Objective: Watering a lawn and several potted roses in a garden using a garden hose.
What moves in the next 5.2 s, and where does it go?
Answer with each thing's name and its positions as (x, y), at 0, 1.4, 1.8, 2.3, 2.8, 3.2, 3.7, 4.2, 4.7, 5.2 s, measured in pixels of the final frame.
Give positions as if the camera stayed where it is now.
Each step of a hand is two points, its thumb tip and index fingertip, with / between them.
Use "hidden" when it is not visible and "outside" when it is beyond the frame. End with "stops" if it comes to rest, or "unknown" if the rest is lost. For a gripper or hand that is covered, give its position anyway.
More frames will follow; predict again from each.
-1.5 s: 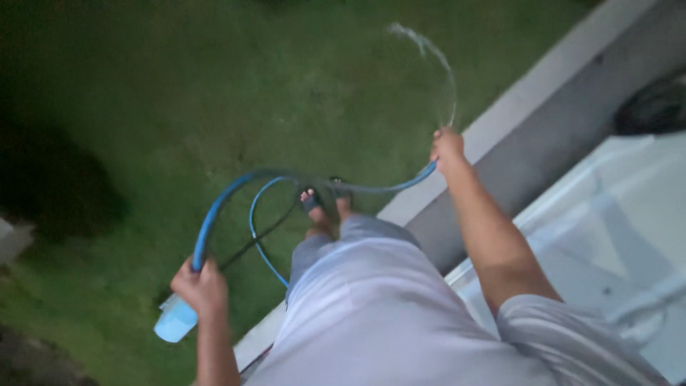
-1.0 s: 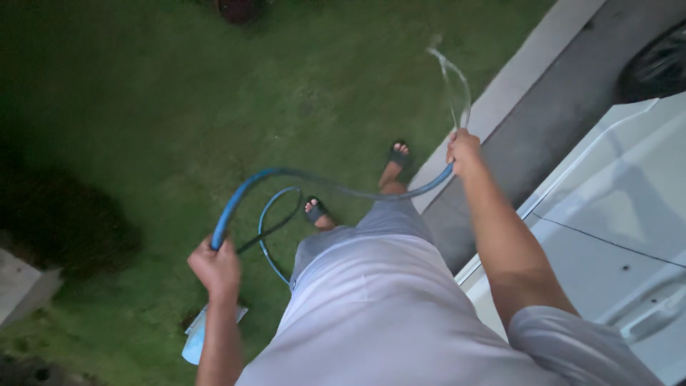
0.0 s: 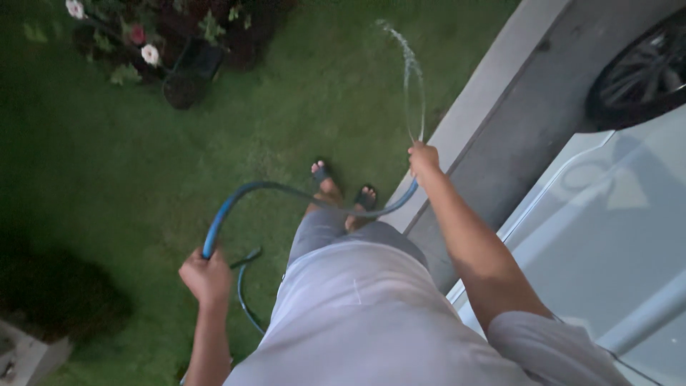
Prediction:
blue garden hose: (292, 191) (306, 40) (313, 6) outside outside outside outside outside stops
left hand: (218, 254)/(217, 260) (235, 127)/(237, 135) (263, 108)/(266, 119) (278, 92)/(282, 102) (284, 87)/(285, 97) (288, 77)/(288, 86) (288, 72)/(291, 81) (289, 69)/(293, 76) (296, 76)/(295, 84) (297, 69)/(301, 80)
right hand: (420, 140)/(411, 150) outside outside outside outside outside outside outside outside outside

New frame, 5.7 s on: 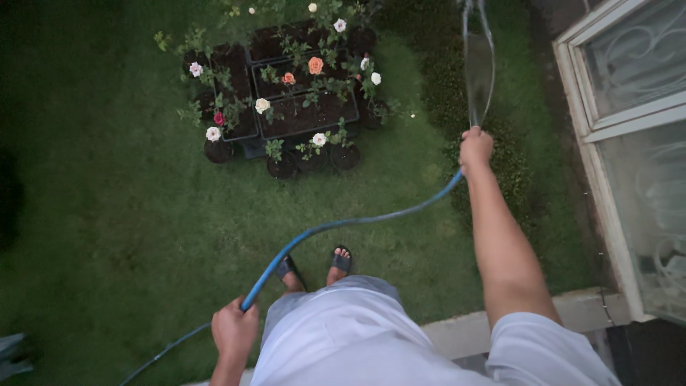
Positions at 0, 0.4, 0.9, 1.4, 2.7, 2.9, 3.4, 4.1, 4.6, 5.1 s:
blue garden hose: (338, 223) (338, 220) (336, 221) (337, 218) (335, 247) (337, 248) (336, 257) stops
left hand: (252, 303)/(253, 311) (252, 304)/(257, 312) (253, 306)/(258, 314) (254, 308)/(254, 311) (238, 317)/(237, 315) (240, 315)/(239, 322) (242, 313)/(238, 322) (236, 305)/(233, 317) (234, 302)/(225, 310) (227, 299)/(222, 303)
right hand: (477, 129)/(464, 136) (479, 118)/(467, 124) (468, 112)/(457, 120) (466, 98)/(454, 108) (462, 182)/(451, 187) (464, 193)/(453, 197) (471, 212)/(460, 215) (474, 232)/(463, 232) (465, 240)/(459, 241) (457, 255)/(452, 254)

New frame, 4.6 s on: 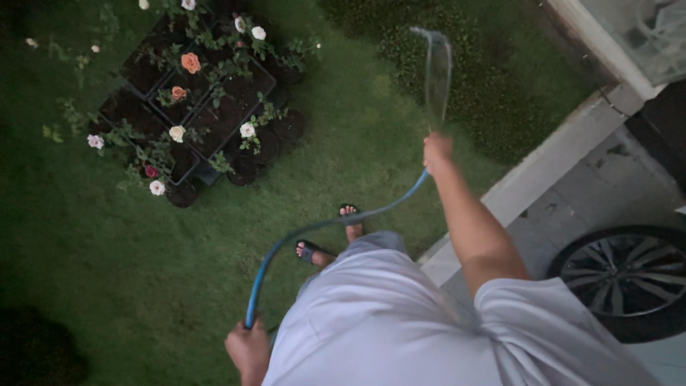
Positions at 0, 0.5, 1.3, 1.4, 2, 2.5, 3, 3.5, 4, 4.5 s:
blue garden hose: (322, 224) (322, 228) (329, 228) (330, 226) (339, 229) (344, 239) (352, 236) (349, 239) (357, 229) (333, 237)
left hand: (258, 319)/(257, 328) (251, 319)/(251, 325) (247, 310)/(246, 317) (247, 307)/(247, 319) (249, 300)/(242, 313) (252, 295)/(243, 314) (257, 294)/(251, 310) (255, 295)/(252, 312) (265, 300)/(259, 309) (258, 321)/(254, 328)
right hand: (432, 134)/(429, 139) (434, 153)/(430, 154) (454, 170)/(449, 170) (455, 174)/(449, 175) (470, 191)/(463, 192) (484, 217)/(472, 220) (497, 219)/(484, 218) (496, 224)/(485, 226) (513, 198)/(501, 201) (449, 154)/(439, 161)

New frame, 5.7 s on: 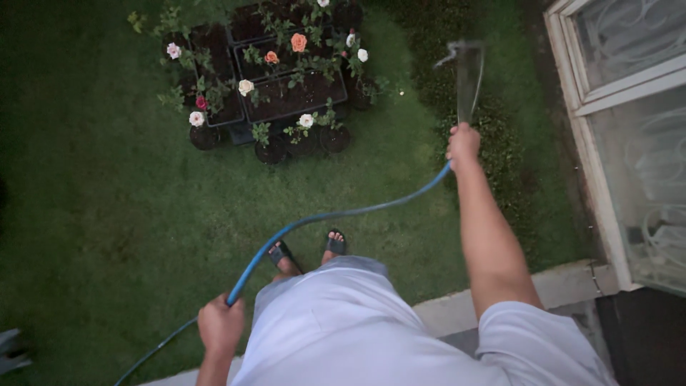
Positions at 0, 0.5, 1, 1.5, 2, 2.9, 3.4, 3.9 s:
blue garden hose: (327, 214) (317, 209) (288, 187) (238, 159) (222, 149) (285, 296) (265, 328) (240, 338)
left hand: (236, 304)/(235, 307) (232, 299)/(232, 303) (200, 275)/(201, 276) (152, 250)/(156, 259) (127, 242)/(129, 242) (331, 219)/(329, 221) (256, 301)/(248, 322) (248, 354)/(246, 338)
right hand: (464, 125)/(454, 132) (454, 105)/(443, 112) (429, 78)/(419, 85) (375, 30)/(366, 40) (387, 87)/(378, 89) (319, 256)/(309, 264) (327, 267)/(317, 272) (279, 277)/(275, 279)

